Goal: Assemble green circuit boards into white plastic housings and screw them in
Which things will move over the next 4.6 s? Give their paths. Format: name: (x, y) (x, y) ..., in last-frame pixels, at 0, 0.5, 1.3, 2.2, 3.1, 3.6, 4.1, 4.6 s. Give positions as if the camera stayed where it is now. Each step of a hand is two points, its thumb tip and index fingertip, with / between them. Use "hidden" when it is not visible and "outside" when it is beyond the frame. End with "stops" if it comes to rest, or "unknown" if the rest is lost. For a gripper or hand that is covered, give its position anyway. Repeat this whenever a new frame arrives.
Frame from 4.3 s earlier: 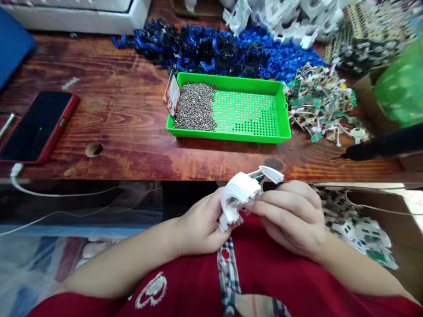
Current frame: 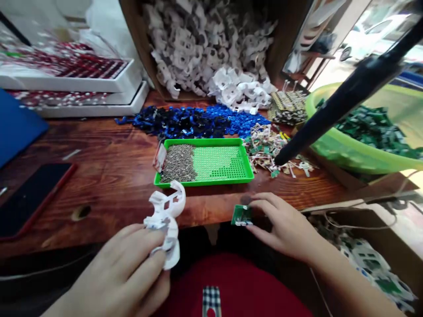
white plastic housing shell: (182, 155) (177, 218) (179, 227) (180, 241) (174, 253) (183, 253) (178, 242) (160, 237)
rectangular green circuit board: (242, 216) (226, 203) (172, 209) (186, 222) (176, 228) (184, 233) (180, 219) (157, 212)
right hand: (255, 225)/(251, 206) (235, 215)/(231, 210) (179, 217)/(185, 216) (198, 236)/(196, 233) (191, 247)/(183, 240) (190, 237)/(195, 225) (187, 227)/(194, 218) (233, 127)/(238, 124)

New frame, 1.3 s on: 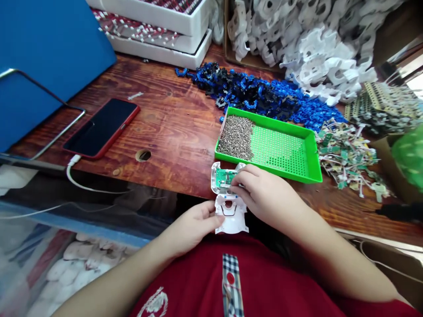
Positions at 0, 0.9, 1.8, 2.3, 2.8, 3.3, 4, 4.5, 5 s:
white plastic housing shell: (229, 199) (235, 214) (230, 222) (239, 226) (240, 215) (222, 203) (225, 207) (242, 206) (251, 205)
rectangular green circuit board: (226, 180) (243, 197) (233, 199) (241, 207) (243, 193) (221, 178) (222, 183) (241, 184) (251, 183)
small blue plastic button: hidden hidden hidden hidden hidden hidden hidden (241, 214) (250, 214)
left hand: (230, 219)/(236, 210) (242, 219)/(239, 197) (239, 210)/(244, 197) (241, 216)/(232, 190) (245, 207)/(245, 188) (229, 216)/(228, 185) (225, 230)/(228, 182) (251, 234)/(243, 188) (266, 222)/(253, 187)
right hand: (234, 189)/(236, 190) (256, 216)/(252, 212) (249, 224)/(239, 213) (252, 214)/(254, 205) (258, 206)/(256, 198) (307, 112)/(313, 110) (304, 107)/(310, 109) (248, 221)/(246, 216) (261, 223)/(253, 213)

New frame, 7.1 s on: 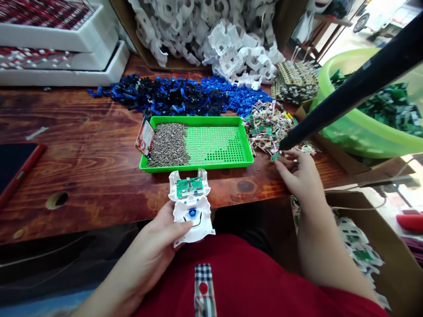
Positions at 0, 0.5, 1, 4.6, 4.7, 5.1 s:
white plastic housing shell: (192, 205) hidden hidden (181, 208) stops
small blue plastic button: (192, 213) hidden hidden (168, 221) hidden hidden
narrow green circuit board with wires: (276, 157) (271, 159) hidden (239, 161) (235, 165) (215, 188)
black and blue plastic bracket: hidden hidden hidden (165, 189) (185, 204) (194, 210)
right hand: (277, 164)/(286, 155) (266, 163)/(277, 158) unknown

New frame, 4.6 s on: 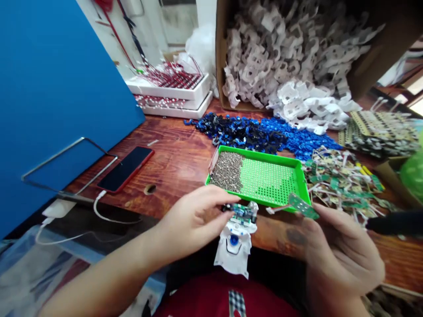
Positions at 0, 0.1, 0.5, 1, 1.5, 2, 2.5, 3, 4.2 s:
narrow green circuit board with wires: (302, 206) (298, 209) (278, 226) (262, 240) (256, 243) (249, 233) (242, 225) (238, 222) (243, 218)
black and blue plastic bracket: (235, 210) (249, 230) (254, 239) (248, 243) (251, 248) (247, 238) (241, 232) (238, 234) (244, 227)
left hand: (229, 213)/(239, 201) (236, 235)/(251, 219) (247, 246)/(252, 234) (249, 252)/(257, 243) (248, 255)/(255, 252) (244, 239)/(259, 223) (238, 231)/(253, 218) (232, 224)/(243, 218) (225, 254)/(235, 260)

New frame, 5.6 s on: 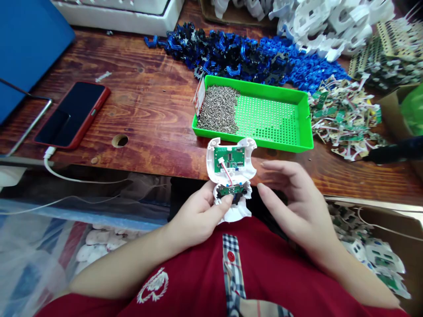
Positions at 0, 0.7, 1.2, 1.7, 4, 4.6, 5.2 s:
rectangular green circuit board: (229, 158) (231, 162) (235, 160) (238, 156) (234, 156) stops
black electric screwdriver: (397, 152) (397, 152) (397, 152) (397, 152) outside outside outside
left hand: (236, 196)/(239, 177) (234, 196)/(239, 181) (235, 194)/(239, 179) (240, 192)/(244, 174) (251, 191)/(245, 173) (246, 186)/(244, 172) (249, 188)/(244, 173)
right hand: (258, 196)/(258, 170) (244, 200)/(241, 193) (245, 197)/(245, 191) (244, 194)/(247, 190) outside (318, 23)/(308, 33) (308, 27)/(311, 27)

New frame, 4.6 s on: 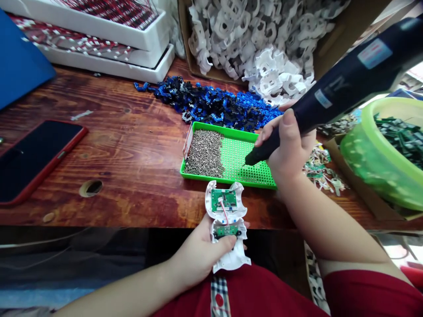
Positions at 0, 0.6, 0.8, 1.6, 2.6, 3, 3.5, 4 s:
black electric screwdriver: (337, 92) (323, 103) (319, 146) (297, 185) (307, 135) (298, 129) (298, 130) hidden
right hand: (284, 115)/(277, 114) (278, 118)/(280, 115) (357, 109)/(338, 108) (302, 171)/(304, 158) (301, 124)/(300, 120) (275, 127)/(282, 122) (281, 124)/(287, 119) unknown

